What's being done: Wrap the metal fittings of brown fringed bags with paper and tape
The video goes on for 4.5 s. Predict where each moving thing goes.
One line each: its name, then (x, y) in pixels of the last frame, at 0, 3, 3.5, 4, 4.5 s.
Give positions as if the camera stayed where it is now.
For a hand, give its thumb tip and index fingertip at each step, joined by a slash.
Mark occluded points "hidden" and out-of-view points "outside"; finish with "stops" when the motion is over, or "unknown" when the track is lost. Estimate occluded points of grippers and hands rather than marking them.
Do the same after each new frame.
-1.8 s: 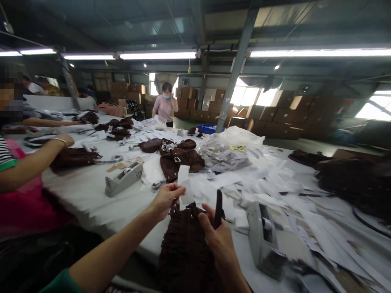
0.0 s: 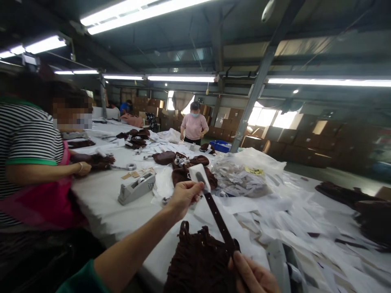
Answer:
brown fringed bag with long strap: (200, 262) (192, 279) (192, 247) (205, 226) (210, 215)
long white paper sleeve: (199, 178) hidden (128, 189) (150, 186) (141, 177)
right hand: (232, 244)/(227, 262) (216, 245)/(242, 268) (207, 178)/(214, 195) (212, 180)/(220, 194) (205, 169)/(211, 181)

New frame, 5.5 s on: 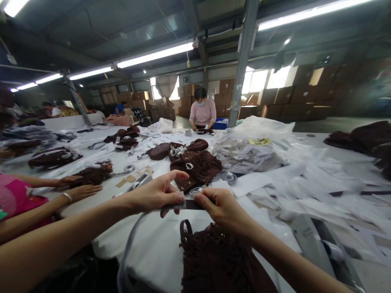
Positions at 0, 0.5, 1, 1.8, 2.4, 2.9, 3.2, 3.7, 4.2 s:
brown fringed bag with long strap: (223, 262) (206, 287) outside (237, 286) (242, 276) (241, 279) (239, 291) (227, 284) (233, 284)
long white paper sleeve: (131, 238) (140, 233) outside (169, 241) (182, 221) (190, 237) (195, 254) (182, 232) (196, 235)
right hand: (193, 196)/(199, 208) (219, 191)/(222, 194) (184, 232)/(201, 243) (211, 221)/(218, 234) (230, 218)/(226, 215) (233, 226)/(226, 222) (237, 229)/(228, 224) (235, 251)/(231, 241) (236, 247)/(227, 232)

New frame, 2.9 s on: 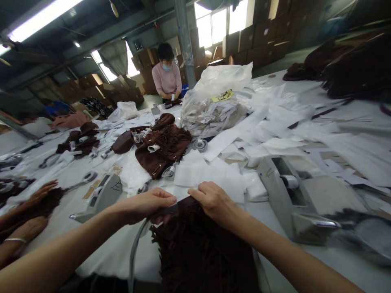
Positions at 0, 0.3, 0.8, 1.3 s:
brown fringed bag with long strap: (205, 248) (207, 257) (194, 257) (198, 255)
long white paper sleeve: (139, 234) (157, 243) (132, 231) (148, 229)
left hand: (179, 197)/(175, 213) (183, 221)/(180, 206) (165, 204)/(157, 214) (191, 211)/(178, 219)
right hand: (197, 195)/(191, 194) (202, 197)/(193, 195) (204, 217)/(199, 208) (205, 213)/(194, 202)

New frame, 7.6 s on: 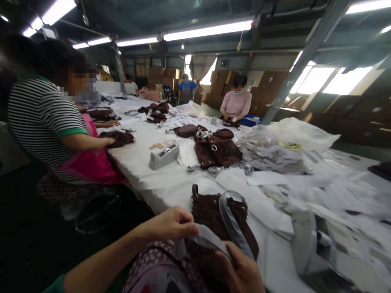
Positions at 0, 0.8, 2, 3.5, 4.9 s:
brown fringed bag with long strap: (221, 226) (218, 226) (221, 227) (222, 231) (244, 253)
long white paper sleeve: (220, 234) (222, 230) (220, 240) (223, 235) (234, 216)
left hand: (201, 229)/(188, 237) (208, 232)/(214, 237) (205, 233)/(206, 220) (211, 211)/(212, 221) (227, 173)/(217, 174)
right hand: (213, 250)/(210, 251) (211, 242)/(210, 247) (210, 249)/(208, 245) (207, 239)/(206, 245) (245, 236)/(250, 234)

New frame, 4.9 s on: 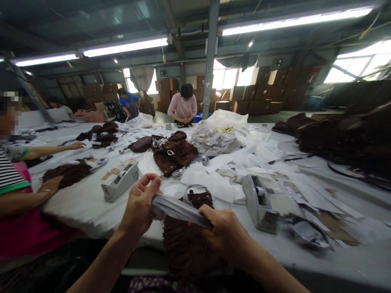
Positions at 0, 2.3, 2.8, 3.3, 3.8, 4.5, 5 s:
brown fringed bag with long strap: (192, 240) (203, 208) (198, 235) (198, 219) (197, 210) (196, 209) (192, 213)
long white paper sleeve: (180, 211) (204, 192) (202, 214) (202, 184) (185, 144) (202, 172) (194, 163)
right hand: (196, 222)/(200, 218) (196, 230)/(201, 217) (191, 197)/(199, 191) (189, 178)/(194, 168) (196, 167)/(195, 159) (184, 179)/(187, 164) (192, 168)/(196, 170)

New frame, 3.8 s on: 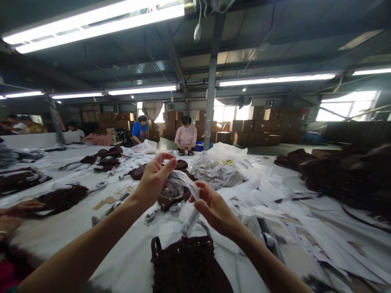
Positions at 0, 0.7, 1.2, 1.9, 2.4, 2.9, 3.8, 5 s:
brown fringed bag with long strap: (189, 267) (189, 265) (184, 269) (194, 272) (192, 265) (192, 256) (191, 242) (198, 248)
long white paper sleeve: (182, 184) (197, 216) (190, 205) (195, 211) (192, 204) (176, 180) (182, 184) (193, 206)
left hand: (175, 160)/(171, 161) (198, 196)/(195, 194) (178, 175)/(180, 188) (195, 186)/(195, 192) (200, 192)/(195, 189) (170, 160)/(169, 169) (173, 166)/(176, 174) (194, 192)/(190, 194)
right hand: (192, 211)/(191, 200) (179, 222)/(183, 204) (188, 210)/(192, 211) (189, 217)/(191, 216) (186, 209)/(191, 212) (194, 195)/(198, 199) (180, 188)/(182, 190) (186, 211)/(188, 209)

